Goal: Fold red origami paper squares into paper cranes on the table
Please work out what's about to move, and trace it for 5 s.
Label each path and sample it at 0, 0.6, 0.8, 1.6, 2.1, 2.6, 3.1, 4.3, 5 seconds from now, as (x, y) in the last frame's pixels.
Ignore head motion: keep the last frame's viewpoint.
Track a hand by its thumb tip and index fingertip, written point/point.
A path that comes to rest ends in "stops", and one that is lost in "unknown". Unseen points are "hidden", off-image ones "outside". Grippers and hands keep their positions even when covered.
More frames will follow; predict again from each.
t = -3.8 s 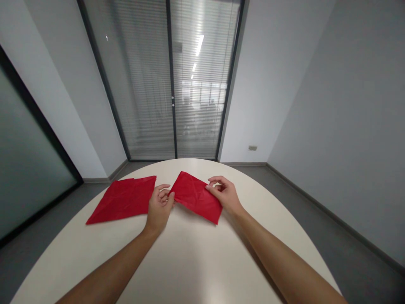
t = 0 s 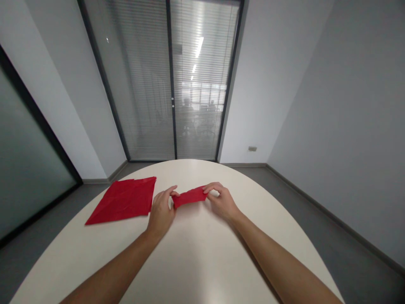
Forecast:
red origami paper: (191, 196) (198, 210) (198, 210) (197, 212) (196, 209) (193, 200) (191, 197) (193, 201) (193, 200)
left hand: (172, 202)/(178, 188) (185, 220)/(196, 214) (193, 219)/(197, 217) (193, 224)/(201, 211) (195, 228)/(199, 210) (192, 217)/(194, 205) (191, 211)/(190, 202) (191, 216)/(193, 203) (191, 216)/(191, 203)
right hand: (206, 193)/(204, 193) (202, 201)/(198, 191) (199, 209)/(199, 193) (197, 206)/(193, 196) (200, 205)/(195, 197) (198, 207)/(192, 199) (197, 206)/(195, 204) (199, 209)/(191, 207) (196, 213)/(191, 210)

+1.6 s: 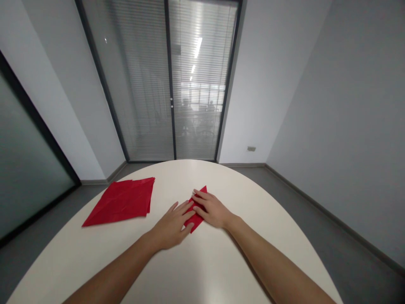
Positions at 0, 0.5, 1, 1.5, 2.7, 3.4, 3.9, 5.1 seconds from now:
red origami paper: (195, 213) (194, 209) (191, 201) (189, 197) (192, 201) (191, 201) (190, 200) (188, 206)
left hand: (191, 224)/(199, 211) (193, 229)/(198, 210) (190, 217)/(192, 205) (189, 211)/(188, 202) (189, 216)/(191, 204) (189, 217)/(190, 203) (183, 210)/(183, 193) (183, 212)/(188, 204)
right hand: (195, 207)/(191, 196) (198, 205)/(193, 198) (196, 208)/(190, 200) (195, 207)/(193, 204) (197, 210)/(189, 207) (194, 213)/(189, 211) (195, 212)/(189, 207) (201, 201)/(202, 205)

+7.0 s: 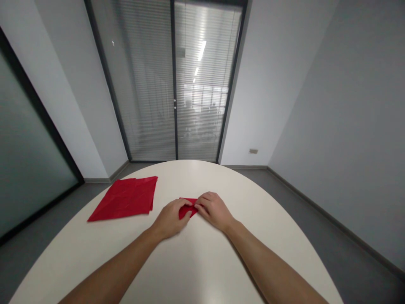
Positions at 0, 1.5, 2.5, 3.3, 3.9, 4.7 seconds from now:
left hand: (189, 212)/(193, 206) (182, 201)/(187, 200) (174, 200)/(182, 199) (191, 217)/(196, 203) (186, 214)/(187, 198) (189, 216)/(193, 202)
right hand: (196, 206)/(196, 207) (198, 203)/(203, 183) (197, 214)/(187, 205) (193, 207)/(192, 196) (193, 214)/(196, 196) (195, 215)/(193, 197)

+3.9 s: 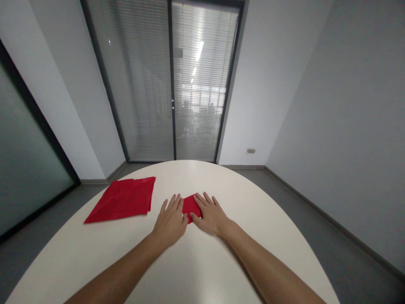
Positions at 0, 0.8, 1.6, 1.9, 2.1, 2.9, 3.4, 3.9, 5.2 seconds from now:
left hand: (184, 214)/(184, 199) (187, 216)/(191, 202) (187, 216)/(194, 203) (189, 217)/(192, 202) (186, 215)/(193, 203) (182, 212)/(188, 202) (187, 214)/(189, 211) (185, 214)/(186, 214) (186, 211)/(192, 209)
right hand: (191, 214)/(194, 196) (193, 215)/(191, 197) (192, 216)/(191, 197) (192, 217)/(192, 197) (193, 215)/(192, 197) (199, 213)/(191, 202) (199, 214)/(193, 204) (198, 207)/(198, 210) (196, 208)/(193, 208)

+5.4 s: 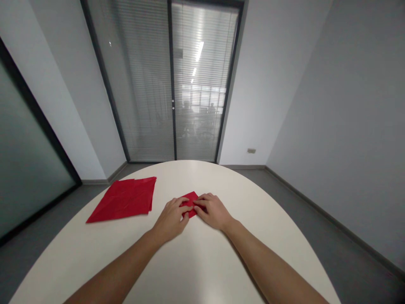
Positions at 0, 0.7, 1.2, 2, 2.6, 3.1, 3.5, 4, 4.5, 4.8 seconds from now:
left hand: (186, 213)/(194, 209) (185, 214)/(195, 207) (186, 216)/(194, 206) (189, 210)/(192, 207) (182, 206)/(187, 198) (182, 209)/(190, 206) (184, 211)/(189, 200) (186, 211)/(192, 200) (187, 212)/(191, 201) (186, 214)/(194, 203)
right hand: (195, 208)/(192, 204) (195, 213)/(190, 201) (200, 214)/(189, 200) (194, 215)/(192, 211) (198, 207)/(193, 203) (199, 209)/(191, 208) (196, 213)/(189, 207) (195, 213)/(188, 209) (198, 208)/(201, 214) (200, 201)/(201, 206)

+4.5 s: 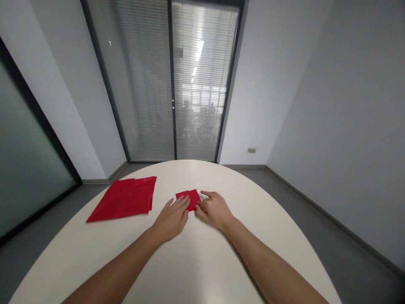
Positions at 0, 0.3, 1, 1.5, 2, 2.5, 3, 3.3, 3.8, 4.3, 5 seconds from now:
red origami paper: (190, 200) (191, 202) (192, 205) (191, 206) (191, 207) (192, 209) stops
left hand: (187, 211)/(192, 201) (186, 213)/(194, 203) (187, 211)/(191, 202) (189, 214)/(189, 202) (192, 217)/(191, 203) (192, 216)/(192, 199) (188, 208)/(190, 203) (187, 208)/(187, 206) (187, 208)/(187, 206) (187, 208)/(187, 207) (182, 204)/(182, 207)
right hand: (198, 207)/(201, 214) (200, 200)/(201, 206) (197, 210)/(193, 210) (195, 218)/(191, 205) (198, 211)/(190, 201) (197, 209)/(194, 194) (203, 209)/(193, 200) (203, 205)/(196, 204) (203, 200)/(200, 200) (204, 198)/(203, 198) (200, 202)/(200, 202)

